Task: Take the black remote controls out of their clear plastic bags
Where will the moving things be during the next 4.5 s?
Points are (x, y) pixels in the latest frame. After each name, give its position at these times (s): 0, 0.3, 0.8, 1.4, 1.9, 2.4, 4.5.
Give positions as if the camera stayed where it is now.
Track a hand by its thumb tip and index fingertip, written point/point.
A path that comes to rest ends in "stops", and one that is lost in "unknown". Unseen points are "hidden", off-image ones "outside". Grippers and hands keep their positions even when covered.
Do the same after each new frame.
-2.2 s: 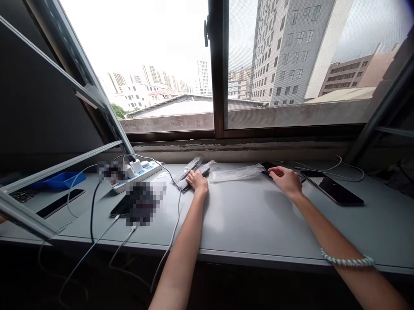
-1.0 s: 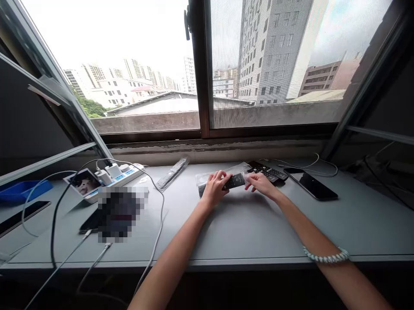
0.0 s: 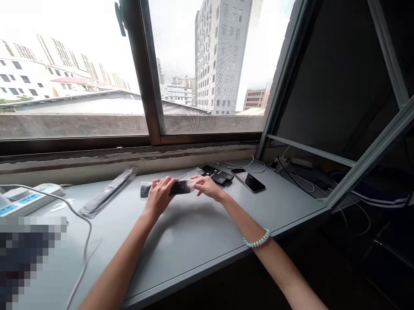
black remote control: (168, 189) (173, 183) (214, 173) (218, 168) (229, 168) (216, 170) (214, 184)
clear plastic bag: (170, 188) (167, 183) (173, 185) (175, 189) (174, 187) (171, 190) (189, 186)
left hand: (172, 191)/(179, 182) (163, 187)/(169, 179) (164, 185)/(164, 185) (171, 199)/(175, 192) (164, 195)/(173, 186) (165, 197)/(169, 193) (182, 197)/(182, 185)
right hand: (190, 187)/(188, 190) (197, 178)/(195, 180) (229, 164)/(224, 166) (235, 166)/(233, 163) (243, 165)/(241, 161) (231, 163)/(230, 160) (193, 186)/(205, 176)

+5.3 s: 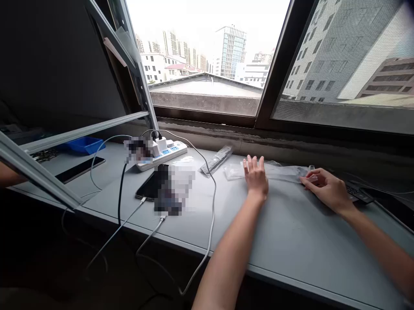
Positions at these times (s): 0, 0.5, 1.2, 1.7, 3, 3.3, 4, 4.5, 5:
clear plastic bag: (278, 174) (267, 171) (264, 167) (275, 166) (268, 169) stops
left hand: (257, 172)/(262, 158) (249, 168)/(253, 151) (253, 173)/(248, 165) (251, 166)/(257, 159) (251, 170)/(256, 167) (249, 166)/(255, 162) (249, 165)/(253, 167) (252, 166)/(257, 165) (246, 166)/(257, 160)
right hand: (300, 180)/(306, 178) (290, 173)/(287, 168) (293, 173)/(288, 164) (308, 165)/(302, 160) (291, 174)/(287, 165) (295, 171)/(292, 164) (297, 174)/(287, 176) (293, 172)/(290, 167) (295, 172)/(289, 171)

